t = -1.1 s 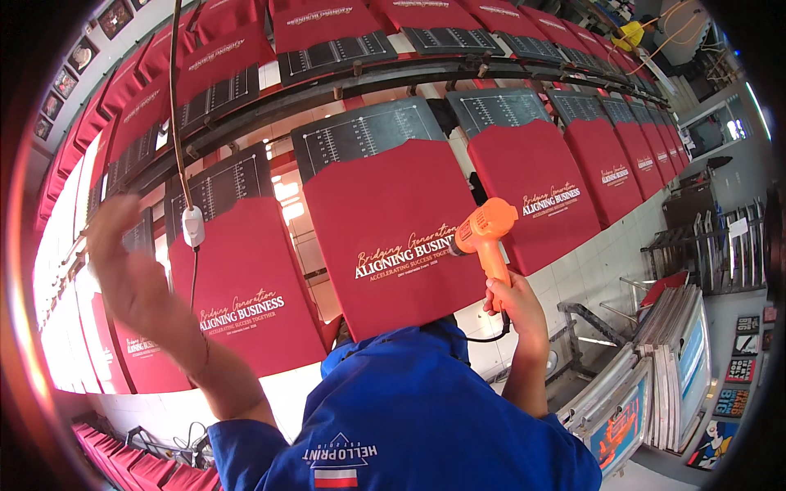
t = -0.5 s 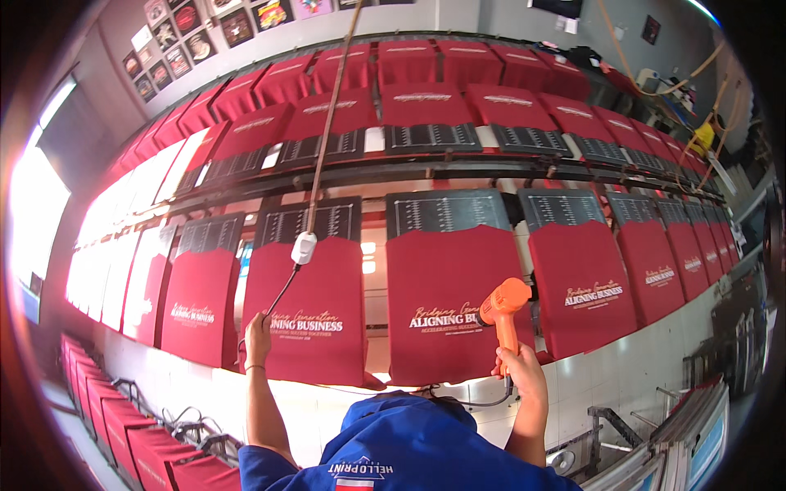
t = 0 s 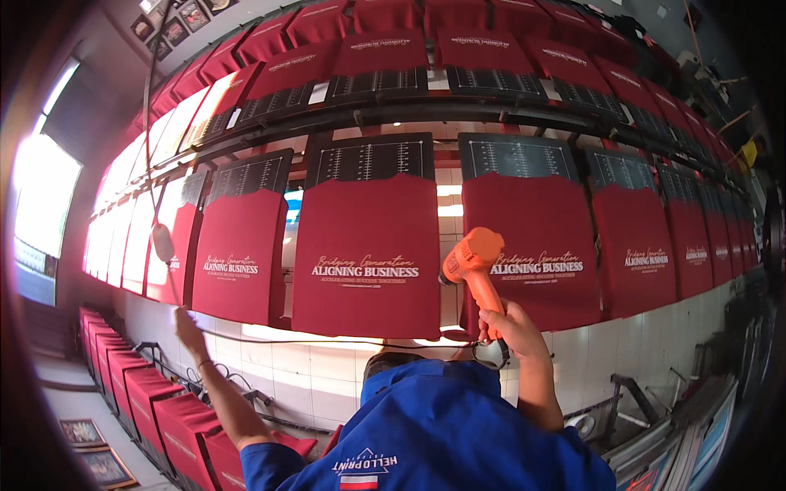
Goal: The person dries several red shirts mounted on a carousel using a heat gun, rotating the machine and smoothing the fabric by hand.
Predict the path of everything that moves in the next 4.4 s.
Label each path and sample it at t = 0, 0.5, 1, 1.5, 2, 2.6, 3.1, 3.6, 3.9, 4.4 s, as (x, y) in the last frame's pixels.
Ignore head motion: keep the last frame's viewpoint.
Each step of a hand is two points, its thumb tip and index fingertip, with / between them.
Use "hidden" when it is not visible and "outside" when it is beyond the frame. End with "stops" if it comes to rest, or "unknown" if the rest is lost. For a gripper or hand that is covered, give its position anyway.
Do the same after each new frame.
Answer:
orange heat gun: (475, 264) (412, 249) (413, 252) (401, 250) (394, 249) (391, 242) (377, 248) (370, 247) (367, 246) (351, 249)
power cord with white socket: (162, 242) (139, 272) (169, 238) (160, 235) (174, 230) (176, 207) stops
left hand: (182, 315)/(183, 309) (168, 315)/(170, 318) (183, 288)/(183, 289) (183, 299)/(184, 303) (190, 295)/(189, 293) (203, 294)/(191, 295) (221, 294)/(211, 303) stops
right hand: (482, 311)/(478, 311) (403, 290)/(408, 296) (404, 294)/(406, 299) (393, 295)/(397, 297) (386, 293)/(391, 297) (380, 287)/(386, 292) (369, 294)/(376, 298) (366, 294)/(373, 296) (362, 294)/(369, 297) (353, 296)/(360, 300)

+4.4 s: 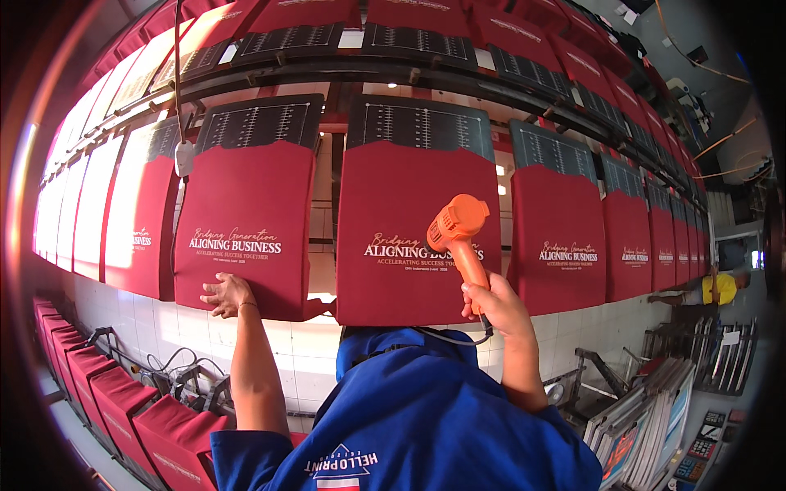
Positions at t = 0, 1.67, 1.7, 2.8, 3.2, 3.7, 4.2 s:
orange heat gun: (458, 232) (436, 231) (439, 230) (413, 230) (411, 220) (391, 221) (379, 227)
left hand: (217, 275)/(203, 287) (198, 282)/(183, 286) stops
right hand: (465, 286)/(464, 288) (431, 287)/(431, 291) (430, 285)/(431, 288) (419, 284)/(422, 292) (422, 274)/(423, 279) (409, 277)/(411, 279) (399, 282)/(402, 283)

